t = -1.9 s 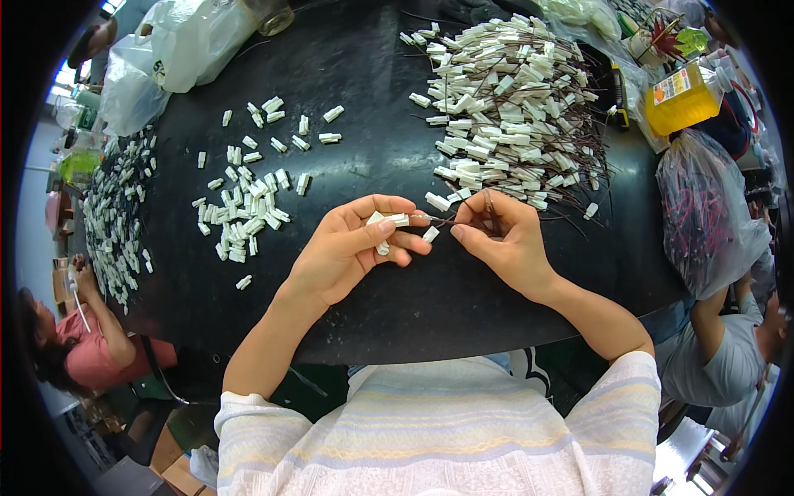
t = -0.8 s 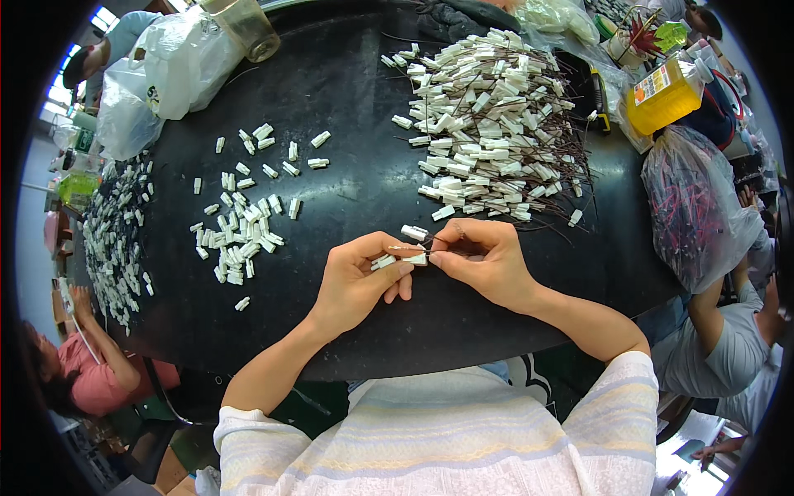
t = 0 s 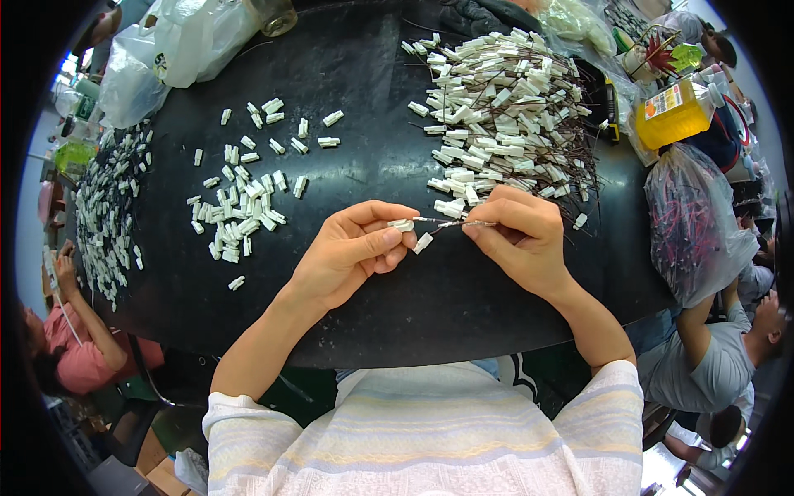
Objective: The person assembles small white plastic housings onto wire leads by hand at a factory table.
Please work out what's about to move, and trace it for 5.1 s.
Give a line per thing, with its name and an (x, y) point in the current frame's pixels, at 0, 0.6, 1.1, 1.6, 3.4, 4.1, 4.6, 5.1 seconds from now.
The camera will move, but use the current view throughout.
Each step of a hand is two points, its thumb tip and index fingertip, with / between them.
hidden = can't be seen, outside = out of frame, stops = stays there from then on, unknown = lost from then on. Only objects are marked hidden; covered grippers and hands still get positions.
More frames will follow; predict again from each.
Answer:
small bunch of brown wires: (475, 223) (461, 246) (481, 202) (513, 197) (523, 157) (486, 206) (473, 223) (483, 216)
white plastic housing: (401, 226) (416, 244) (453, 206) hidden hidden hidden hidden hidden
white plastic housing: (397, 249) (390, 240) (385, 232) (397, 234) hidden hidden hidden hidden
white plastic housing: (333, 118) (333, 118) (333, 118) (333, 118) (333, 118) (402, 180) (436, 212) (447, 218)
left hand: (395, 230)/(413, 215) (418, 255)/(430, 237) (408, 234)/(420, 203) (390, 213)/(411, 230) (414, 200)/(412, 193) (392, 167)/(400, 166) (423, 203)/(426, 202) (438, 207)/(438, 208)
right hand: (469, 229)/(473, 222) (459, 244)/(455, 239) (478, 204)/(470, 193) (508, 203)/(499, 183) (523, 170)/(513, 163) (469, 214)/(473, 215) (464, 226)/(467, 221) (470, 228)/(471, 227)

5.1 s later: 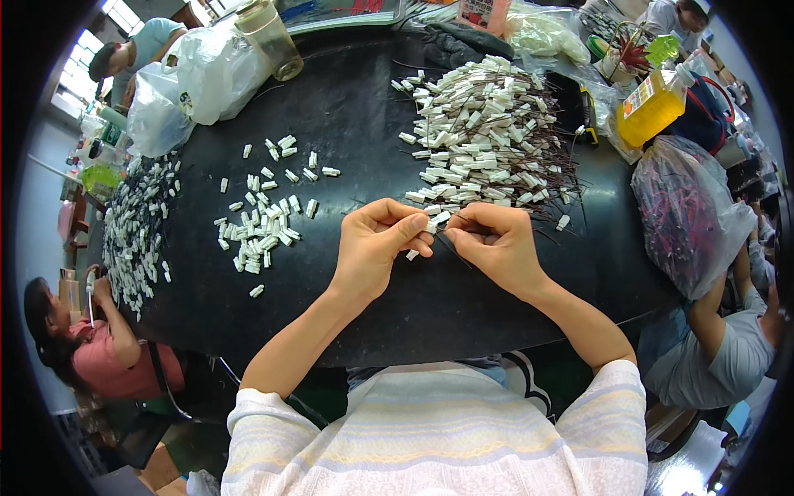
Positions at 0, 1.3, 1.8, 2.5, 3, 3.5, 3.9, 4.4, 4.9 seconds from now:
bundle of brown wire leads: hidden hidden hidden hidden hidden hidden hidden (230, 77) (184, 81)
small bunch of brown wires: (464, 223) (527, 166) hidden hidden hidden hidden hidden hidden hidden
white plastic bag with printing: (221, 73) (221, 73) (219, 78) (235, 74) (249, 68) (241, 75) (245, 73) (236, 73) (227, 78)
left hand: (422, 218)/(424, 220) (475, 177)/(461, 116) (220, 92)/(222, 82) (251, 74)/(232, 78) (261, 72)/(258, 68) (254, 65)/(248, 63) (250, 60)/(247, 58) (213, 60)/(211, 62) (167, 77)/(168, 75)
right hand: (453, 235)/(455, 234) (535, 162)/(518, 167) (439, 294)/(431, 295) (433, 301)/(423, 299) (437, 302)/(426, 298) (434, 302)/(421, 300) (436, 300)/(425, 297) (435, 303)/(421, 299) (432, 295)/(422, 293)

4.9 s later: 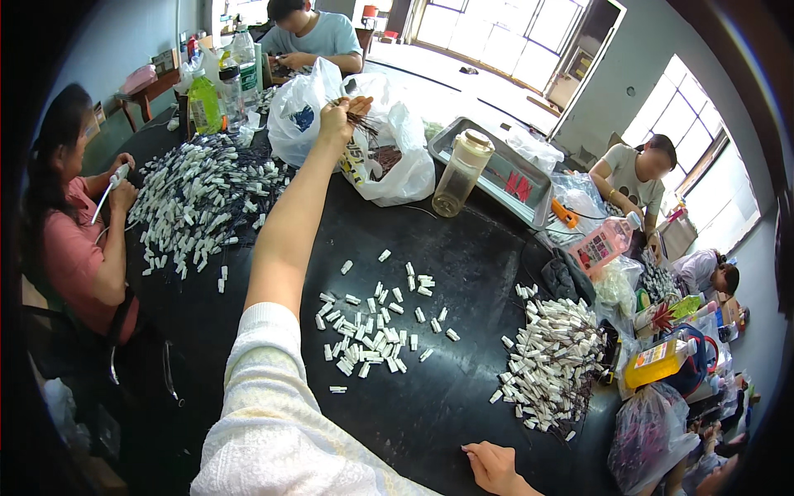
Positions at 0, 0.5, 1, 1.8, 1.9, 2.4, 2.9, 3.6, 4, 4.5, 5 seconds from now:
bundle of brown wire leads: (356, 119) (403, 201) (468, 346) (458, 358) (459, 362) (464, 369) (464, 368) (464, 371) (465, 376) (461, 357) (519, 382)
left hand: (347, 98)/(350, 98) (393, 165)/(409, 165) (467, 312)/(472, 314) (458, 328)/(473, 327) (463, 333)/(472, 329) (464, 336)/(474, 333) (468, 340)/(478, 337) (460, 332)/(469, 330) (477, 351)/(488, 355) (473, 330)/(475, 331) (552, 407)/(554, 387)
right hand: (473, 452)/(469, 449) (520, 355)/(502, 360) (488, 337)/(479, 345) (503, 344)/(505, 339) (506, 374)/(510, 365) (466, 404)/(485, 400) (474, 393)/(480, 393) (529, 392)/(529, 386) (490, 349)/(490, 341) (511, 368)/(502, 360) (520, 377)/(519, 376)

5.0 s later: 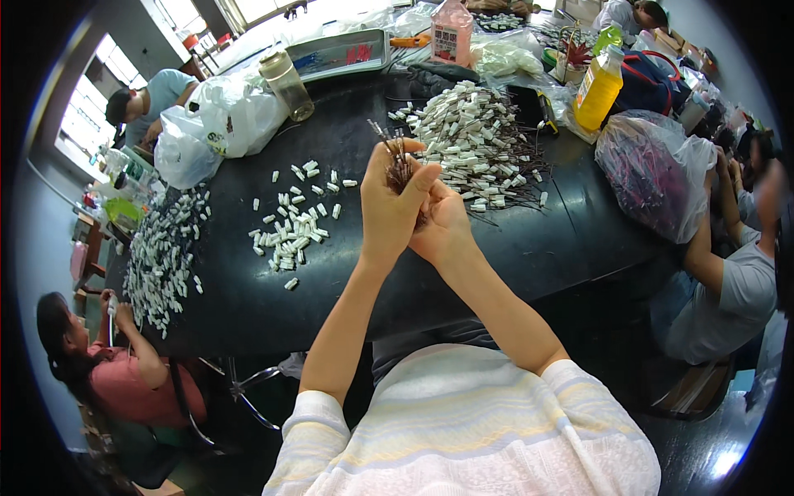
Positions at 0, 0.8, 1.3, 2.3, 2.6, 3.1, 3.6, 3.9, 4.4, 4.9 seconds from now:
bundle of brown wire leads: (399, 171) (403, 182) (410, 167) (442, 190) (445, 207) (455, 213) stops
white plastic housing: (350, 184) (350, 184) (350, 184) (350, 184) (369, 195) (404, 215) (410, 221) (420, 227) stops
white plastic housing: (336, 211) (336, 211) (336, 211) (336, 211) (336, 211) (336, 211) (336, 211) (336, 211) (337, 208) (399, 225)
left hand: (430, 165)/(422, 150) (413, 193)/(414, 188) (368, 191)/(395, 178) (380, 204)/(396, 200) (352, 191)/(357, 183) (399, 214)/(398, 212) (396, 218)/(404, 220) (410, 226)/(413, 228) (340, 210)/(336, 202) (403, 236)/(395, 226)
right hand: (421, 173)/(407, 170) (388, 197)/(384, 171) (396, 148)/(386, 172) (420, 181)/(411, 200) (428, 209)/(425, 222) (435, 222)/(436, 227) (436, 230)/(440, 229) (436, 233)/(439, 232) (435, 223)/(437, 223) (433, 232)/(439, 233)

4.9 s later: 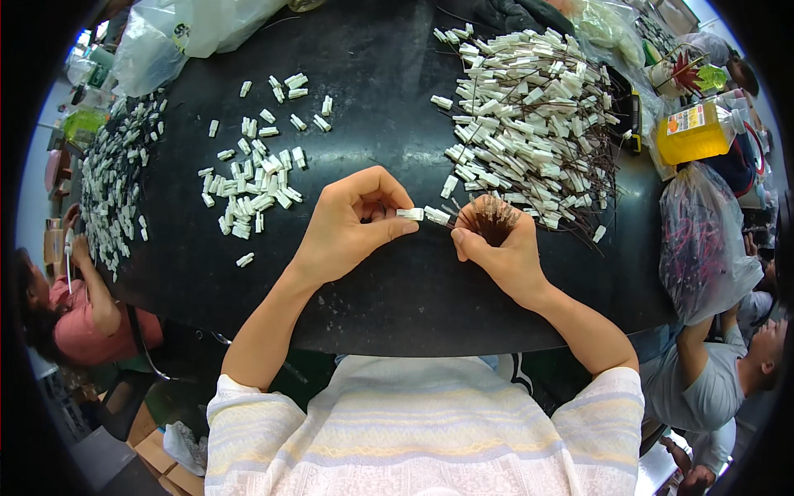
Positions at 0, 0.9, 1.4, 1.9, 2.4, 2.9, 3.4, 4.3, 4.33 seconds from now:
white plastic housing: (437, 216) (435, 216) (436, 221) (434, 217) (427, 226) (426, 229) (430, 232) hidden hidden
white plastic housing: (411, 215) (418, 227) (427, 232) (430, 223) (423, 229) (423, 232) (427, 235) hidden hidden
white plastic housing: (326, 105) (326, 105) (326, 105) (326, 105) (396, 161) (398, 181) (401, 202) (429, 230) (429, 230)
left hand: (411, 226)/(404, 209) (411, 237)/(409, 223) (421, 238)/(418, 227) (365, 153)/(364, 138) (384, 152)/(397, 148) (375, 181)/(392, 169) (395, 199)/(410, 193) (412, 230)/(425, 218) (413, 230)/(425, 218)
right hand: (454, 232)/(461, 233) (452, 231)/(456, 236) (451, 230)/(453, 231) (450, 231)/(449, 231) (451, 230)/(444, 232) (450, 234)/(452, 232) stops

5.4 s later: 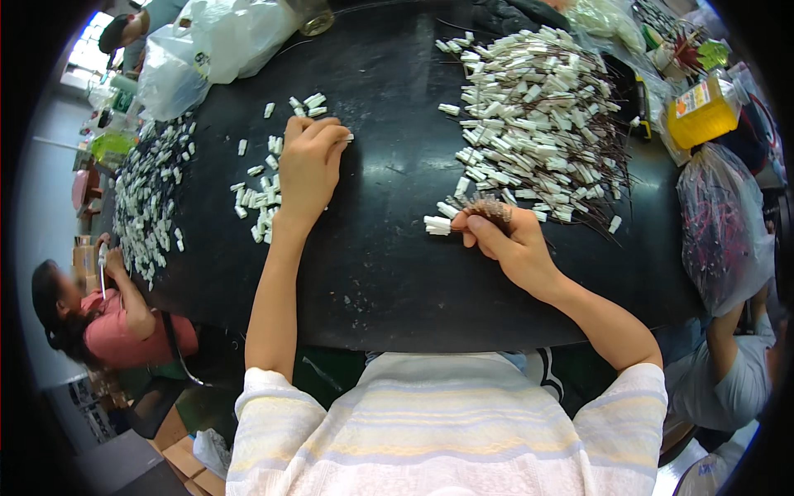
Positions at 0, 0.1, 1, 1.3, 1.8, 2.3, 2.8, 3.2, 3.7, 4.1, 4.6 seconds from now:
bundle of brown wire leads: (490, 215) (494, 216) (502, 221) (492, 230) (493, 221) (497, 221) (491, 226) (487, 230) (493, 220) stops
white plastic housing: (346, 136) (387, 160) (436, 229) (442, 239) (442, 230) hidden hidden hidden hidden hidden hidden
white plastic housing: (314, 170) (314, 170) (314, 170) (314, 170) (326, 164) (422, 213) (436, 229) (446, 239) (444, 229) hidden hidden
white plastic housing: (328, 168) (328, 168) (328, 168) (328, 168) (328, 168) (328, 168) (328, 168) (328, 168) (340, 169) (429, 213) (433, 222)
left hand: (338, 140)/(347, 124) (375, 168)/(378, 153) (432, 230)/(442, 223) (437, 242)/(447, 234) (324, 170)/(316, 159) (414, 223)/(416, 208) (417, 229)/(418, 220) (430, 240)/(432, 236) (340, 174)/(337, 160) (425, 214)/(430, 209) (422, 218)/(433, 214)
right hand: (474, 221)/(461, 226) (474, 223)/(461, 228) (469, 233)/(471, 234) (467, 244)/(466, 239) (472, 229)/(466, 232) (469, 233)/(472, 232) (467, 239)/(469, 233) (463, 243)/(468, 240) (473, 227)/(466, 229) (470, 234)/(471, 233) (468, 235)/(472, 232)

